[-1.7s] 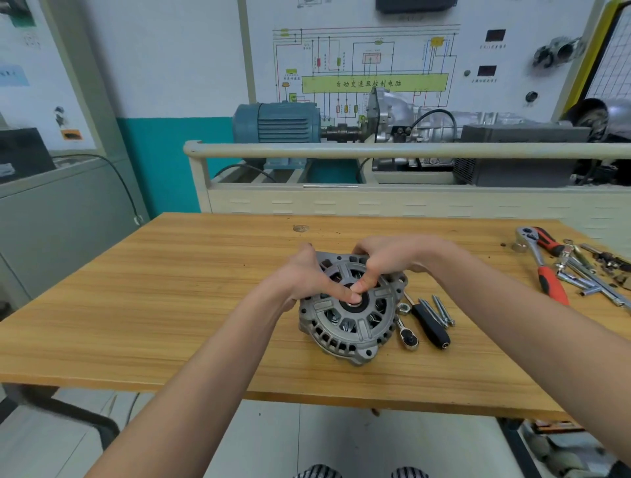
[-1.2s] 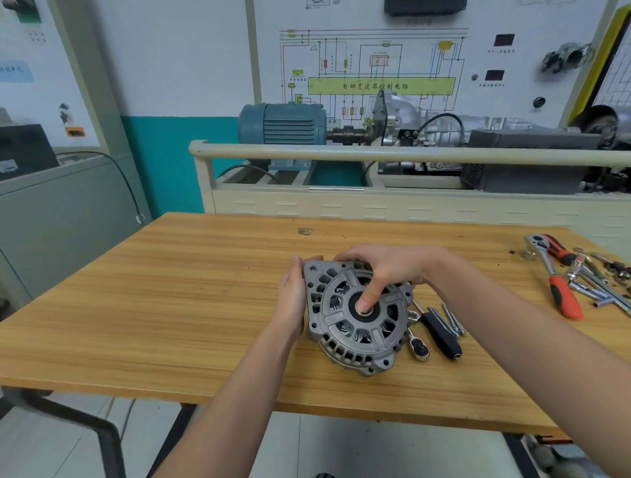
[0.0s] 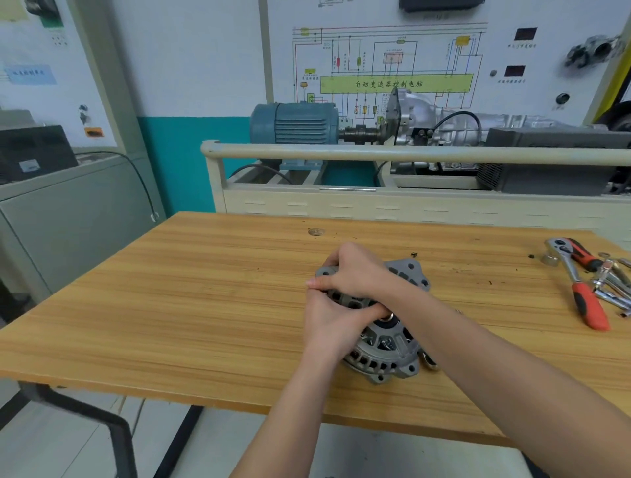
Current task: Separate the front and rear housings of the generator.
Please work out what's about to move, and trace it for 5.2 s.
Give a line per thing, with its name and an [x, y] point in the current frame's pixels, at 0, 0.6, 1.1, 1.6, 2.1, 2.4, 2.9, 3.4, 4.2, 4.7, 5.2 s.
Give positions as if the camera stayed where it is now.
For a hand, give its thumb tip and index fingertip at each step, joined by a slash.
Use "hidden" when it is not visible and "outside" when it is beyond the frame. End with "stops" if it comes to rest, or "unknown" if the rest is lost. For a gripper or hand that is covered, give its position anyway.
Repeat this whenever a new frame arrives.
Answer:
left hand: [393, 309]/[341, 280] [405, 313]/[361, 280] [388, 311]/[352, 282] [382, 307]/[335, 288] [325, 270]/[343, 282] [315, 281]/[341, 284] [298, 272]/[344, 281] [284, 267]/[344, 274] [279, 266]/[331, 271] [284, 263]/[350, 280] [297, 259]/[356, 278]
right hand: [300, 280]/[321, 264] [314, 272]/[331, 272] [302, 279]/[311, 276] [352, 249]/[352, 254] [406, 266]/[390, 265] [410, 268]/[396, 270] [359, 250]/[357, 264] [313, 283]/[333, 274] [302, 318]/[301, 266] [303, 370]/[296, 350] [382, 423]/[393, 437]

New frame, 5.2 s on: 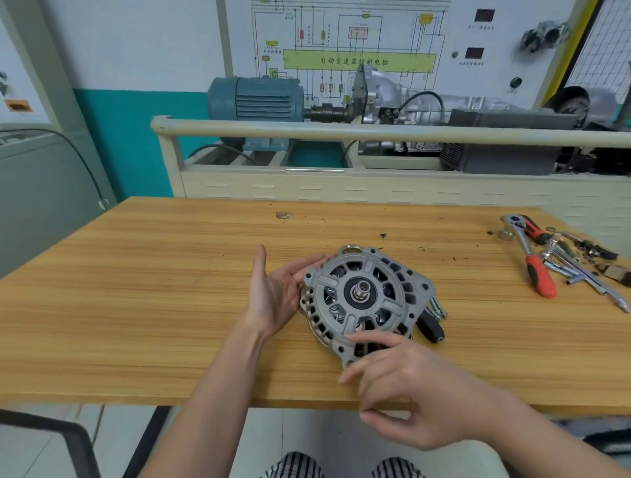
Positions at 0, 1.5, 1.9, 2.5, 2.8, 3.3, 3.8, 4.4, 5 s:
silver metal generator (alternator): [362, 301] [352, 305] [352, 305] [356, 307] [363, 304] [359, 306] [340, 310] [342, 304] [335, 303]
left hand: [264, 243]/[327, 260] [322, 261]/[327, 269] [319, 258]/[320, 264] [325, 253]/[317, 265] [311, 280]/[311, 292] [308, 300]/[313, 302] [302, 264]/[303, 265] [340, 238]/[317, 237] [347, 236]/[322, 250]
right hand: [358, 404]/[368, 417] [380, 233]/[392, 266] [393, 239]/[397, 269] [371, 407]/[324, 306] [335, 365]/[300, 350] [318, 324]/[305, 306] [337, 278]/[349, 260] [345, 250]/[360, 252] [348, 266]/[360, 258]

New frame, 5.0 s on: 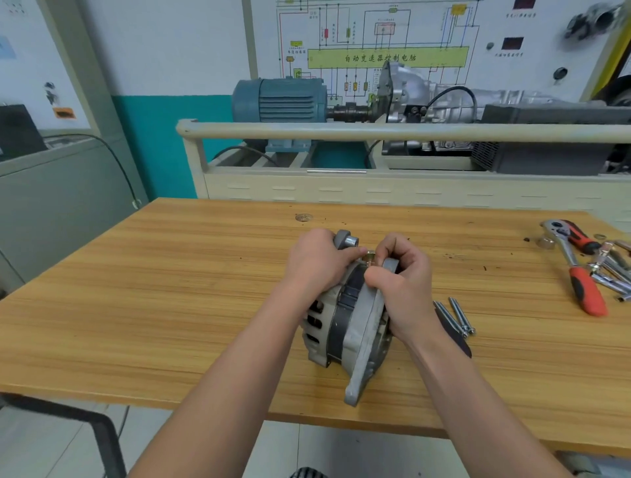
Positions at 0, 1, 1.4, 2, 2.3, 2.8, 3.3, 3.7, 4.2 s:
silver metal generator (alternator): [349, 315] [353, 314] [358, 311] [357, 327] [355, 324] [352, 326] [352, 329] [333, 327] [304, 319]
left hand: [365, 243]/[338, 257] [362, 251]/[347, 265] [363, 254]/[350, 262] [352, 273]/[349, 261] [351, 271]/[343, 259] [346, 269]/[338, 255] [347, 276]/[340, 262] [315, 281]/[301, 270] [278, 272]/[263, 273]
right hand: [364, 277]/[377, 269] [371, 273]/[388, 263] [376, 272]/[392, 265] [374, 282]/[383, 270] [372, 269]/[381, 259] [366, 283]/[372, 271] [371, 274]/[382, 264] [353, 270]/[362, 258] [293, 252]/[305, 243]

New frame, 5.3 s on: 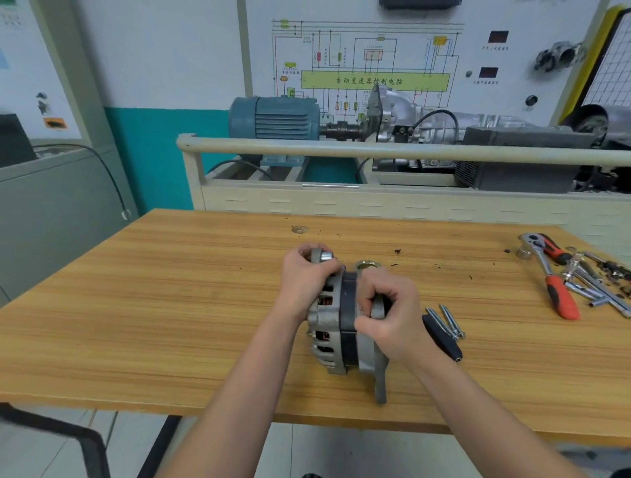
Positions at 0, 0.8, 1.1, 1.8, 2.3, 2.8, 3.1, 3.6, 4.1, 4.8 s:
silver metal generator (alternator): [348, 323] [366, 306] [370, 313] [341, 326] [351, 327] [353, 330] [350, 320] [349, 315] [370, 317] [365, 320]
left hand: [341, 265]/[333, 252] [352, 275]/[353, 255] [344, 306]/[351, 292] [362, 252]/[357, 265] [337, 283]/[344, 303] [352, 298]/[345, 264] [339, 307]/[349, 274] [327, 297]/[336, 275] [359, 289]/[360, 281] [384, 303]/[384, 288]
right hand: [352, 310]/[366, 309] [384, 274]/[390, 260] [392, 271]/[399, 261] [365, 286]/[376, 277] [381, 280]/[391, 271] [388, 291]/[401, 279] [380, 285]/[391, 273] [376, 282]/[392, 274] [407, 297]/[425, 291] [407, 333]/[433, 324]

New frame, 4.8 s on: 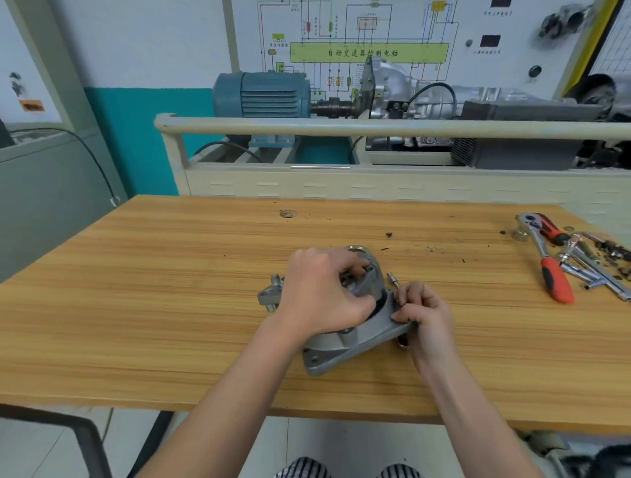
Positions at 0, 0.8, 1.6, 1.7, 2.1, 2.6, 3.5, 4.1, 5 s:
silver metal generator (alternator): [345, 310] [327, 319] [370, 316] [376, 317] [375, 313] [364, 311] [329, 302] [339, 300] [338, 292]
left hand: [363, 293]/[365, 276] [334, 342]/[264, 276] [380, 343]/[329, 226] [383, 344]/[337, 225] [371, 330]/[321, 254] [337, 324]/[340, 301] [308, 278]/[302, 258] [336, 246]/[322, 252] [331, 253]/[312, 252]
right hand: [391, 322]/[418, 313] [323, 338]/[313, 284] [380, 330]/[390, 294] [382, 334]/[395, 295] [373, 319]/[385, 278] [350, 297]/[332, 286] [330, 240]/[330, 261] [340, 243]/[369, 270] [353, 267]/[375, 285]

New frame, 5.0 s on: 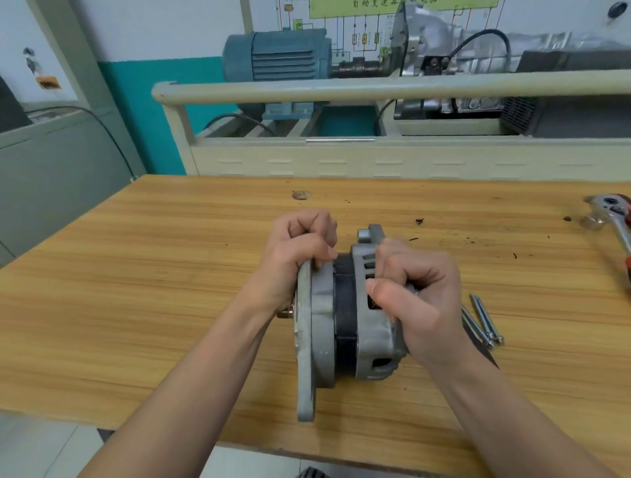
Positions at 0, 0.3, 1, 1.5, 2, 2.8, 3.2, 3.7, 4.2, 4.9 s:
silver metal generator (alternator): [347, 313] [349, 317] [347, 323] [347, 326] [351, 322] [350, 320] [350, 320] [346, 320] [340, 323] [338, 316]
left hand: [339, 257]/[313, 255] [337, 265]/[311, 262] [343, 244]/[318, 258] [332, 243]/[317, 268] [330, 217]/[317, 250] [348, 219]/[334, 240] [352, 222]/[336, 242] [361, 220]/[346, 237] [360, 215]/[344, 220] [349, 224]/[331, 227]
right hand: [368, 281]/[400, 306] [373, 282]/[400, 310] [363, 250]/[389, 286] [348, 282]/[371, 277] [323, 305]/[344, 317] [313, 311]/[330, 322] [312, 311]/[325, 320] [330, 309]/[346, 324] [337, 300]/[351, 319] [307, 333]/[325, 352]

